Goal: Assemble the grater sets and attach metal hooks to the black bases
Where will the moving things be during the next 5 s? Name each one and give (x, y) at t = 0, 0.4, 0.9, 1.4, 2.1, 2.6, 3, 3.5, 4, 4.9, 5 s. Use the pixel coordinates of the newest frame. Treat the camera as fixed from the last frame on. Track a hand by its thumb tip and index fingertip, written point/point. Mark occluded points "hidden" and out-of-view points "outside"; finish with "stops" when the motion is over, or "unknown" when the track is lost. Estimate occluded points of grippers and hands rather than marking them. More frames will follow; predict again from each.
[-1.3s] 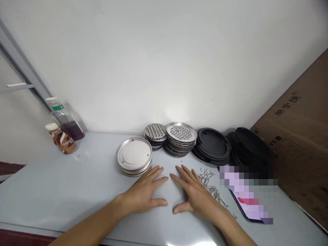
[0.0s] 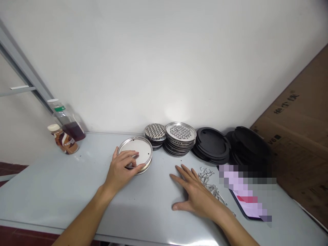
plain round steel tray: (135, 152) (134, 150) (171, 194) (169, 193) (170, 193) (171, 194) stops
left hand: (142, 164)/(134, 169) (137, 160)/(129, 168) (173, 230)/(159, 212) (161, 223)/(165, 178) (156, 214)/(156, 193) (157, 214)/(159, 198) (158, 213)/(157, 198) (159, 211)/(157, 198) (159, 212)/(157, 197) (157, 215)/(156, 194) (158, 215)/(155, 195)
right hand: (174, 212)/(171, 175) (175, 212)/(171, 175) (186, 171)/(182, 165) (182, 177)/(178, 172) (182, 177)/(175, 176) (182, 177)/(175, 175) (185, 171)/(181, 172) (187, 171)/(182, 173) (184, 174)/(179, 173) (187, 173)/(182, 172) (188, 173)/(181, 171)

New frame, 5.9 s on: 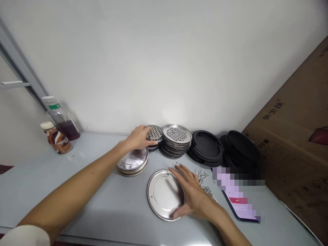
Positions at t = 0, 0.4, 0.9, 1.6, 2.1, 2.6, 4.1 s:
small perforated steel disc: (153, 133) (153, 132) (157, 149) (166, 189) (167, 192) stops
left hand: (158, 143)/(153, 131) (156, 140)/(153, 132) (156, 166)/(157, 148) (158, 211)/(166, 191) (153, 185)/(168, 178) (154, 184)/(168, 178) (152, 216)/(158, 195)
right hand: (173, 218)/(170, 169) (178, 229)/(169, 173) (180, 209)/(179, 163) (184, 179)/(179, 169) (183, 180)/(177, 171) (178, 183)/(172, 172) (172, 179)/(167, 172)

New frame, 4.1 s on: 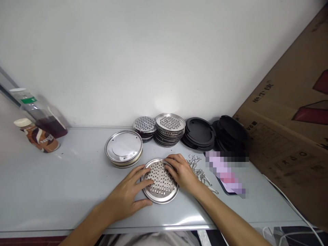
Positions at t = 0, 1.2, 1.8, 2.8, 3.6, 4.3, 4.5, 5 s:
slotted steel grater lid: (170, 122) (170, 122) (170, 122) (170, 122) (170, 122) (169, 121) (169, 122) (179, 106)
left hand: (149, 201)/(154, 183) (149, 201)/(153, 184) (150, 202)/(154, 185) (149, 201)/(151, 182) (148, 201)/(152, 175) (146, 199)/(150, 172) (146, 199)/(150, 171) (149, 203)/(149, 168)
right hand: (167, 166)/(162, 160) (165, 167)/(160, 162) (166, 170)/(158, 167) (183, 150)/(175, 154) (181, 152)/(174, 155) (172, 129)/(171, 129) (170, 130)/(169, 131) (193, 111)/(191, 113)

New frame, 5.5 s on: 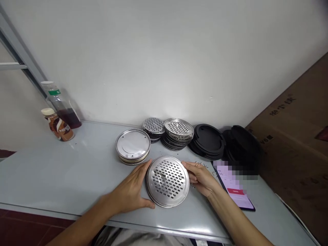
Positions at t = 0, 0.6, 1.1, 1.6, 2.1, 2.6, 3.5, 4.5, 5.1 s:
round black plastic base: (209, 139) (209, 139) (209, 139) (209, 139) (209, 139) (209, 139) (209, 139) (222, 121) (209, 199)
left hand: (151, 207)/(151, 160) (152, 204)/(155, 168) (152, 199)/(155, 169) (149, 198)/(155, 170) (148, 194)/(155, 171) (149, 194)/(156, 169) (150, 195)/(157, 171) (146, 196)/(155, 173) (147, 200)/(156, 173)
right hand: (183, 162)/(186, 171) (180, 169)/(178, 166) (175, 184)/(175, 167) (174, 215)/(178, 175) (172, 212)/(176, 176) (172, 212)/(176, 175) (182, 196)/(183, 170) (235, 116)/(232, 108) (231, 203)/(232, 184)

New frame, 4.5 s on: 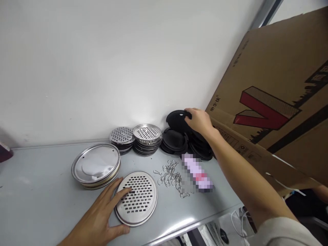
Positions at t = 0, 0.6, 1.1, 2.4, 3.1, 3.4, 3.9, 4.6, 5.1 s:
round black plastic base: (180, 122) (180, 194) (174, 191) (146, 200) (143, 201) (142, 201) (141, 201) (140, 200) (136, 206)
left hand: (121, 220)/(128, 188) (123, 223)/(129, 188) (117, 222)/(125, 188) (127, 228)/(131, 189) (132, 231)/(134, 187) (131, 230)/(132, 188) (129, 236)/(132, 186) (117, 196)/(119, 183) (121, 188)/(128, 182)
right hand: (188, 117)/(185, 110) (194, 191)/(194, 174) (185, 186)/(185, 171) (158, 221)/(159, 180) (155, 225)/(156, 183) (152, 229)/(153, 186) (151, 224)/(150, 192) (164, 202)/(160, 184) (159, 208)/(153, 190)

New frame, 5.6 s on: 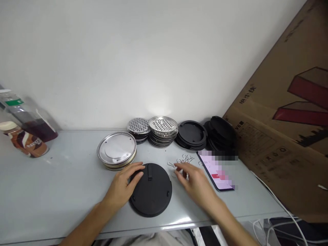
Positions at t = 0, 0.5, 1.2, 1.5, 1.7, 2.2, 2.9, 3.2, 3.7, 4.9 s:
small metal wire hook: hidden hidden (169, 162) (169, 161) (169, 163) (172, 161) (169, 159) (162, 157) (163, 158) (154, 167)
left hand: (141, 174)/(145, 169) (145, 192)/(150, 173) (145, 191)/(150, 174) (157, 181)/(162, 173) (168, 174)/(169, 174) (173, 174)/(172, 172) (155, 166)/(152, 168) (152, 167)/(151, 169) (151, 167)/(152, 168) (154, 170)/(155, 172)
right hand: (177, 173)/(172, 166) (174, 165)/(166, 160) (173, 169)/(169, 164) (172, 169)/(167, 161) (170, 168)/(167, 161) (174, 162)/(172, 162) (176, 164)/(169, 157) (173, 161)/(167, 156) (166, 162)/(161, 156) (156, 172)/(150, 168)

